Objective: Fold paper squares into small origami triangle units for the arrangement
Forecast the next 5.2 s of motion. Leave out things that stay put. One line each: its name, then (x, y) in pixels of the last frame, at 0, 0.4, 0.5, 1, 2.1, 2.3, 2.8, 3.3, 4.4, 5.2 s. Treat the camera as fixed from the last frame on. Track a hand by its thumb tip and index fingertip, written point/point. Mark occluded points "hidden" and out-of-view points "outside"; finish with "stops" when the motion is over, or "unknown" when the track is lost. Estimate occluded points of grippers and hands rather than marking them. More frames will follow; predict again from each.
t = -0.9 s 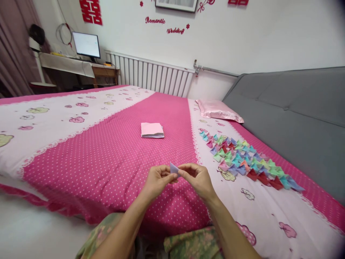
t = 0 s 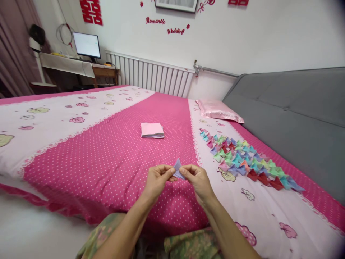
left hand: (177, 169)/(177, 172) (174, 168)/(177, 168) (174, 167)/(177, 167) (175, 167)/(177, 167) (173, 169)/(173, 158) (178, 173)/(174, 158) (181, 177)/(180, 175) (180, 178)/(177, 186) (178, 173)/(178, 166) (174, 174)/(179, 168)
right hand: (180, 169)/(180, 171) (183, 167)/(178, 168) (182, 168)/(178, 168) (180, 170)/(176, 163) (181, 173)/(173, 162) (181, 172)/(174, 164) (179, 171)/(178, 171) (181, 169)/(181, 171) (181, 169)/(178, 169) (180, 173)/(176, 170)

